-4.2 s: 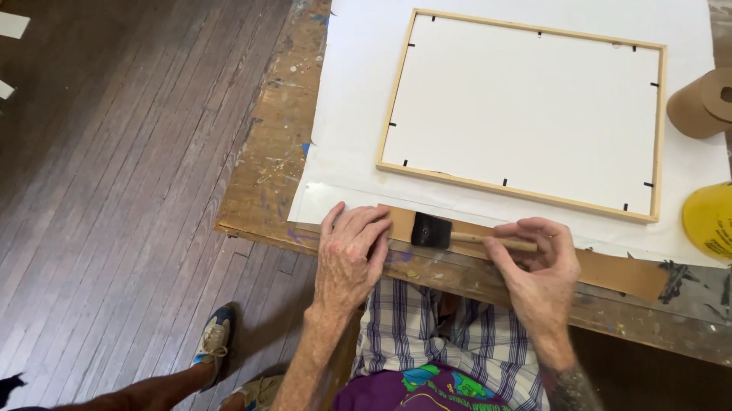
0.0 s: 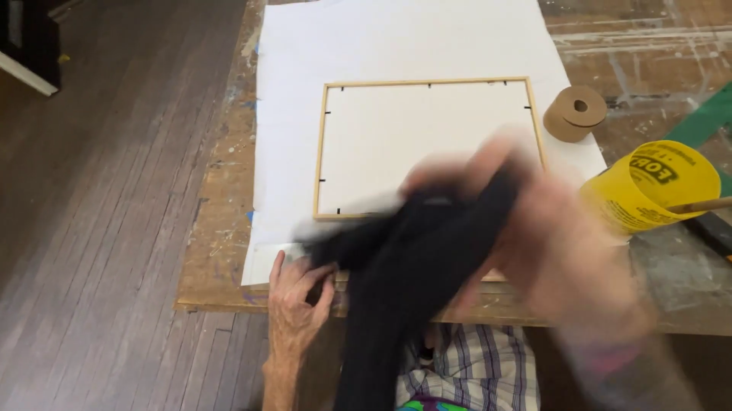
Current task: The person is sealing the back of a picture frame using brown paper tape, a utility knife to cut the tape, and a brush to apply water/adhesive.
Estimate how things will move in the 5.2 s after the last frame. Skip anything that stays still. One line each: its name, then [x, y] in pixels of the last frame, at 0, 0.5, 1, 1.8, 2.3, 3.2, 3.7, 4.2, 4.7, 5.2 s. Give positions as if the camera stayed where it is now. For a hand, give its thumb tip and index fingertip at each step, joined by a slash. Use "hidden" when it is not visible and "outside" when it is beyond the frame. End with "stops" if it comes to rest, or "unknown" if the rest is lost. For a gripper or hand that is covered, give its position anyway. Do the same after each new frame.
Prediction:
brown paper tape strip: [492, 275] [450, 258] [454, 257] [525, 236] [525, 236] [525, 236] [457, 263] [401, 278] [407, 275] [382, 273]
foam brush with wooden handle: [698, 207] [698, 207] [698, 207] [698, 207] [699, 159] [677, 215] [667, 239] [473, 256] [425, 267] [401, 263]
black cloth rag: [417, 268] [573, 133] [614, 97] stops
yellow plastic cup: [647, 190] [647, 190] [647, 190] [647, 190] [665, 189] [680, 194] [617, 207] stops
left hand: [331, 275]/[335, 271] [332, 275]/[334, 265] [332, 276]/[335, 264] [475, 269]/[456, 210] [658, 229]/[651, 150] [669, 234]/[667, 161] [376, 324]/[370, 278] [345, 295]/[350, 277] [339, 284]/[348, 274] [346, 280]/[347, 273]

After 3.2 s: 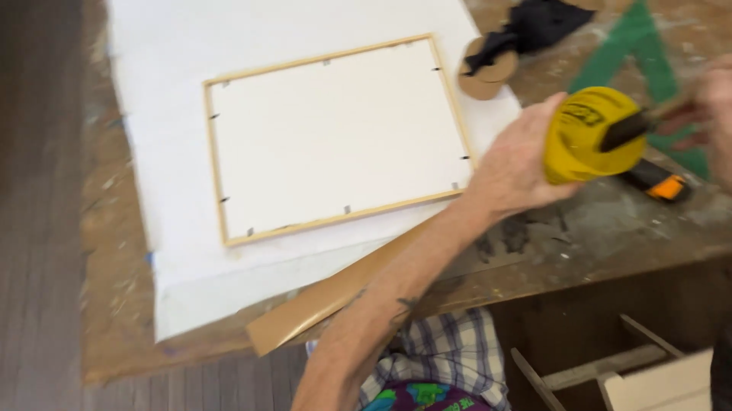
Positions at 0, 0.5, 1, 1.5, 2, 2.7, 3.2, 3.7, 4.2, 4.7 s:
brown paper tape strip: [347, 285] [388, 264] [353, 274] [371, 266] [346, 269] [376, 264] [382, 263] [395, 262] [416, 257] [388, 263]
foam brush with wooden handle: [587, 162] [583, 186] [390, 253] [345, 274] [315, 279] [359, 270] [465, 249] [557, 231] [319, 275] [454, 256]
yellow plastic cup: [589, 137] [528, 167] stops
left hand: [585, 180]/[573, 103] [308, 345]/[290, 298] [270, 319]/[272, 299] [263, 308]/[270, 295] [268, 303]/[267, 295] [272, 302]/[270, 295] [273, 304]/[272, 292] [272, 305]/[271, 295] [270, 304]/[267, 296] [266, 304]/[263, 295]

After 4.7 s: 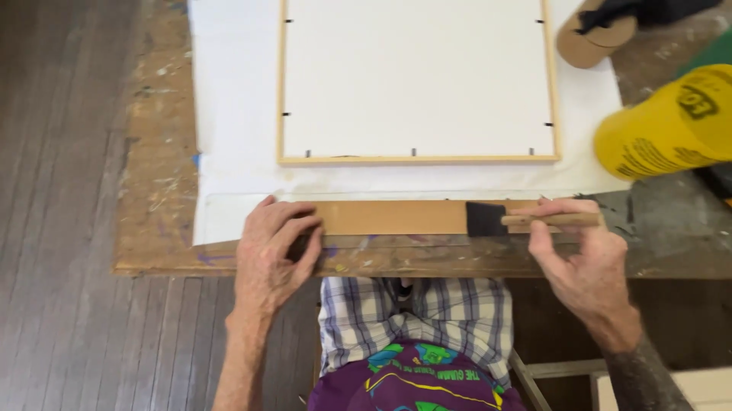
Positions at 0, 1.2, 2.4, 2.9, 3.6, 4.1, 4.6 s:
brown paper tape strip: [444, 217] [422, 220] [415, 222] [427, 217] [430, 216] [443, 207] [443, 208]
foam brush with wooden handle: [532, 219] [392, 212] [351, 211] [288, 193] [731, 93] outside outside
left hand: [319, 229]/[318, 219] [501, 272]/[454, 233] [489, 271]/[445, 223] [484, 267]/[449, 224] [456, 235]/[455, 202] [471, 226]/[447, 194] [454, 220]/[437, 189]
right hand: [537, 226]/[539, 211] [400, 219]/[389, 194] [347, 215]/[346, 199] [288, 189]/[286, 173] outside [544, 298]/[569, 238] [555, 242]/[566, 239]

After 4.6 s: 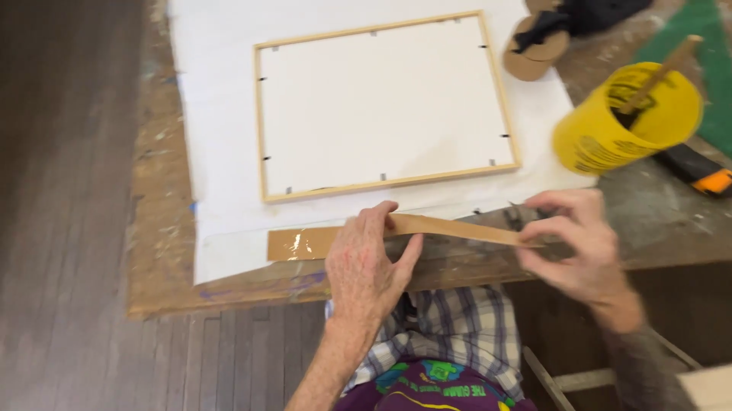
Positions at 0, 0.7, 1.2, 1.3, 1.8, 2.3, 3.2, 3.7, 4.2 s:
brown paper tape strip: [406, 224] [387, 177] [420, 137] [406, 146] [385, 168] [388, 171] stops
left hand: [415, 234]/[394, 208] [321, 255]/[289, 218] [258, 195]/[244, 155] [256, 185]/[249, 146] [271, 193]/[256, 147] [276, 190]/[269, 149] stops
right hand: [518, 244]/[525, 239] [470, 146]/[479, 113] [548, 103]/[552, 87] [532, 121]/[532, 111] [501, 158]/[510, 154] [504, 156]/[509, 155] [504, 161]/[508, 159] [503, 164]/[511, 163] [505, 167]/[509, 161]

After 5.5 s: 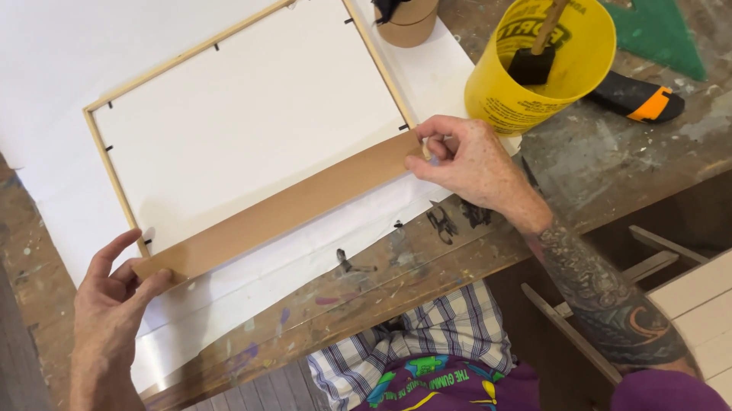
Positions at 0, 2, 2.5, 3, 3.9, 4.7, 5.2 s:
brown paper tape strip: [281, 209] [277, 223] [276, 226] [332, 177] [323, 187] [264, 226] [262, 227]
left hand: [168, 274]/[139, 231] [185, 274]/[150, 226] [180, 278]/[151, 229] [171, 284]/[146, 235] [168, 284]/[122, 246] [248, 292]/[205, 271] [248, 294]/[203, 270]

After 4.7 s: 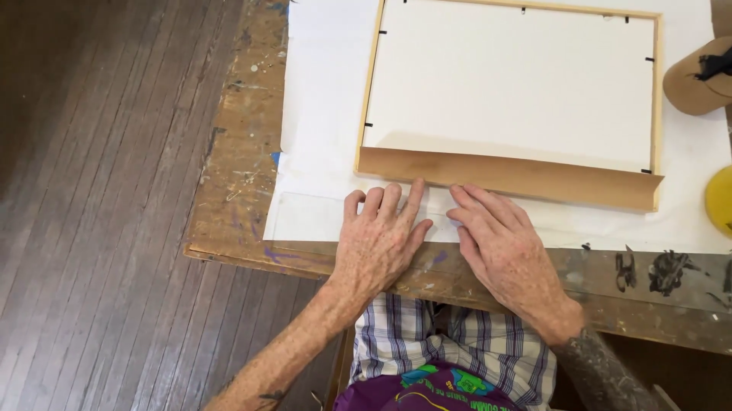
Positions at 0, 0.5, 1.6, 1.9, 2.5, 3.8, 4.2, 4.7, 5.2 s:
left hand: [430, 220]/[419, 180] [429, 222]/[417, 179] [437, 228]/[437, 183] [445, 227]/[447, 183] [446, 228]/[446, 182] [413, 217]/[410, 177] [459, 224]/[458, 184] [460, 224]/[461, 181] [471, 227]/[482, 187]
right hand: [460, 231]/[451, 211] [455, 229]/[450, 212] [456, 242]/[456, 214] [461, 242]/[463, 212] [463, 232]/[472, 214] [420, 231]/[420, 201] [468, 237]/[472, 208] [465, 239]/[476, 211] [484, 241]/[491, 212]

